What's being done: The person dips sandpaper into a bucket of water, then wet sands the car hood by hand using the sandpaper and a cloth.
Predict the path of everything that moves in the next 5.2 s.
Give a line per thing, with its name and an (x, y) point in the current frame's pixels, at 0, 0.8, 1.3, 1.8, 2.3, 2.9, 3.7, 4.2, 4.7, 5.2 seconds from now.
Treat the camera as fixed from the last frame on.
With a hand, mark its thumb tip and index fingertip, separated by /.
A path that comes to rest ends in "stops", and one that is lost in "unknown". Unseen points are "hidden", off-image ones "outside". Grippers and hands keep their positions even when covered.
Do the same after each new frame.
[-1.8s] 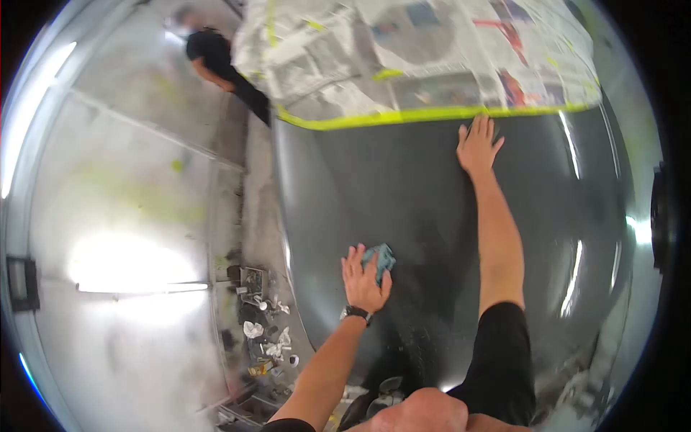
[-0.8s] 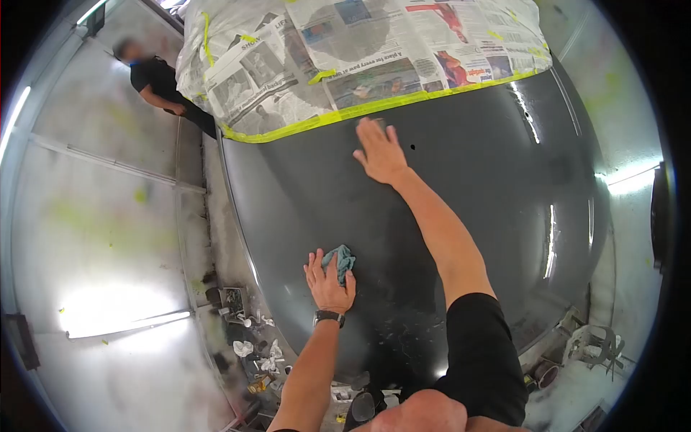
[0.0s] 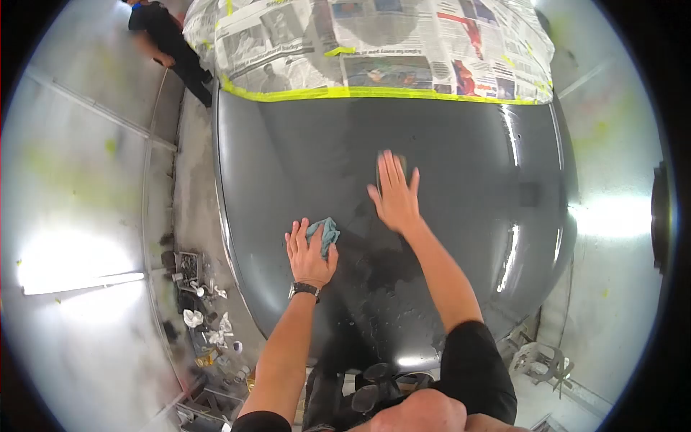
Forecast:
teal cloth: (323, 234) (322, 236) (322, 235) (323, 236) (322, 236) (372, 274) (239, 239) stops
gray sandpaper pad: (391, 167) (405, 115) (391, 130) (375, 147) (350, 162) (335, 160) (315, 157) (299, 154) (284, 158) (278, 153)
left hand: (331, 248)/(320, 227) (330, 244)/(319, 225) (332, 247)/(322, 228) (331, 246)/(320, 227) (331, 243)/(320, 227) (369, 276)/(365, 266) (245, 237)/(226, 234) stops
right hand: (371, 189)/(384, 158) (378, 119)/(390, 106) (378, 110)/(392, 101) (362, 174)/(368, 144) (334, 182)/(342, 152) (344, 284)/(345, 260) (300, 179)/(308, 151) (290, 173)/(294, 150) (275, 178)/(279, 155) (270, 177)/(273, 151)

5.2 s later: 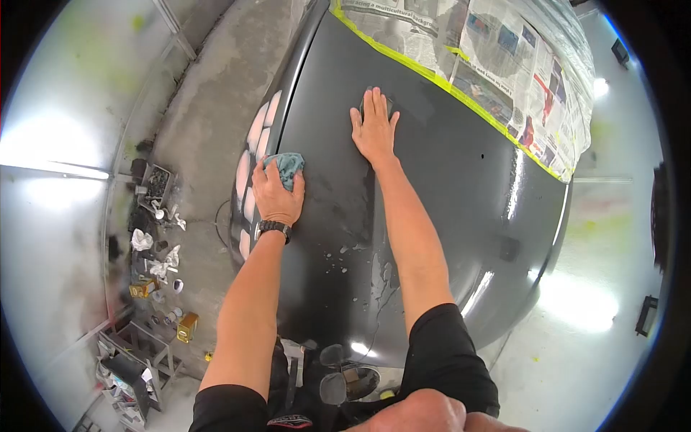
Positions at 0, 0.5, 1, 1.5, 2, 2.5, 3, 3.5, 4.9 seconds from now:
gray sandpaper pad: (375, 103) (395, 106) (416, 121) (384, 97) hidden hidden hidden hidden hidden
right hand: (353, 121)/(369, 98) (372, 122)/(391, 102) (389, 125)/(410, 108) (363, 107)/(377, 87) (353, 64)/(366, 52) (383, 83)/(394, 66) (406, 88)/(414, 77) (409, 90)/(422, 82) (425, 128)/(429, 111)

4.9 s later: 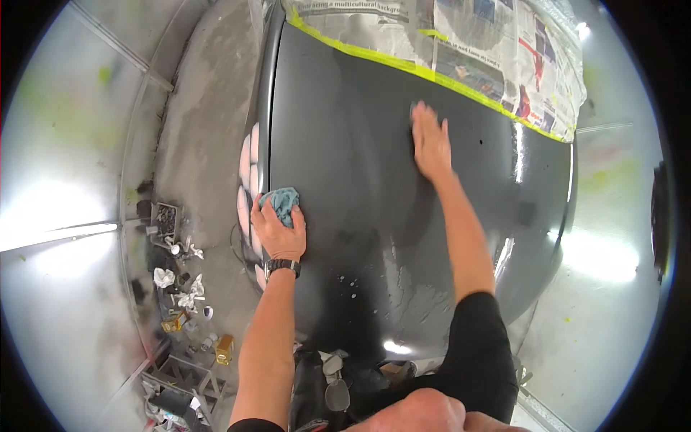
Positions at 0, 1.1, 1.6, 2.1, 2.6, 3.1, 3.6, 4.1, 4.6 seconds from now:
gray sandpaper pad: hidden hidden hidden hidden (359, 90) (361, 103) (362, 116) (364, 130) (370, 178)
right hand: (415, 128)/(416, 108) (423, 102)/(435, 87) (430, 102)/(441, 95) (386, 114)/(396, 88) (345, 109)/(351, 87) (331, 79)/(340, 60) (326, 71)/(335, 53) (342, 152)/(357, 122) (344, 199)/(363, 170)

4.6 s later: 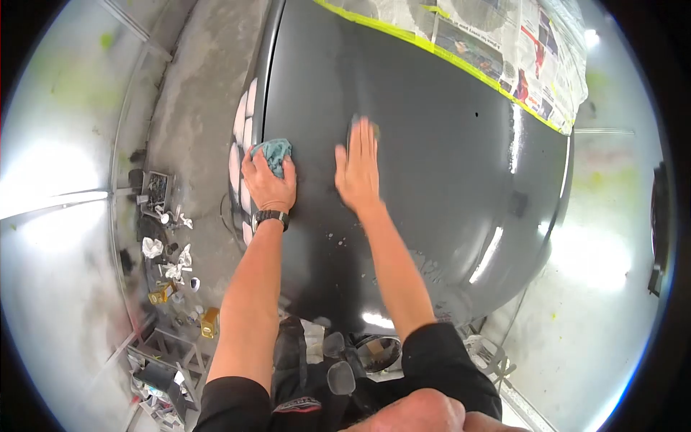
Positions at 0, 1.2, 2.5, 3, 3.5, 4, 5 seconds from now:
gray sandpaper pad: (364, 132) (364, 74) (475, 96) (471, 87) (419, 58) (390, 174) (468, 83)
right hand: (337, 151)/(357, 125) (349, 88)/(358, 72) (462, 95)/(475, 92) (458, 87)/(470, 83) (403, 66)/(416, 49) (375, 200)/(383, 170) (451, 83)/(465, 74)

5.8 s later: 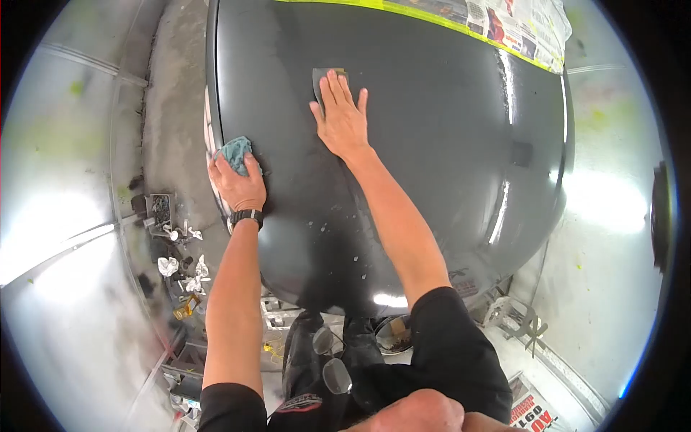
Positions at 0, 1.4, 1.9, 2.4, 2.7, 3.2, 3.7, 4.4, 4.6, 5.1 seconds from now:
teal cloth: (238, 156) (237, 154) (236, 154) (257, 159) (426, 271) (369, 228) (262, 207) stops
gray sandpaper pad: (329, 85) (456, 242) (457, 243) (455, 297) (452, 238) (455, 262) (455, 231) (467, 215) (445, 178) (377, 183)
left hand: (247, 155)/(221, 152) (247, 154)/(218, 151) (250, 149)/(214, 142) (258, 162)/(252, 144) (432, 276)/(432, 265) (377, 228)/(374, 217) (271, 203)/(241, 197) stops
right hand: (313, 105)/(326, 80) (436, 238)/(458, 231) (437, 239)/(460, 229) (439, 295)/(458, 292) (429, 249)/(455, 236) (431, 270)/(457, 258) (432, 247)/(455, 231) (443, 219)/(467, 209) (423, 193)/(446, 172) (357, 205)/(372, 178)

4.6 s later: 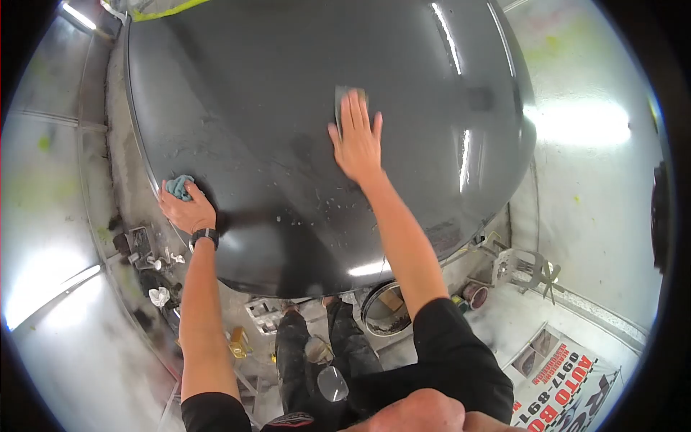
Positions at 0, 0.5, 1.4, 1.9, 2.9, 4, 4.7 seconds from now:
teal cloth: (180, 188) (182, 188) (181, 188) (179, 190) (143, 176) stops
gray sandpaper pad: (351, 105) (272, 130) (195, 98) (247, 203) (208, 178) (192, 106) (182, 64)
left hand: (186, 181)/(162, 181) (187, 183)/(163, 183) (189, 182)/(163, 180) (192, 186)/(159, 183) (148, 169)/(136, 177) stops
right hand: (332, 128)/(349, 98) (260, 158)/(267, 127) (189, 125)/(190, 93) (250, 228)/(235, 206) (213, 208)/(196, 177) (184, 135)/(189, 102) (171, 89)/(178, 61)

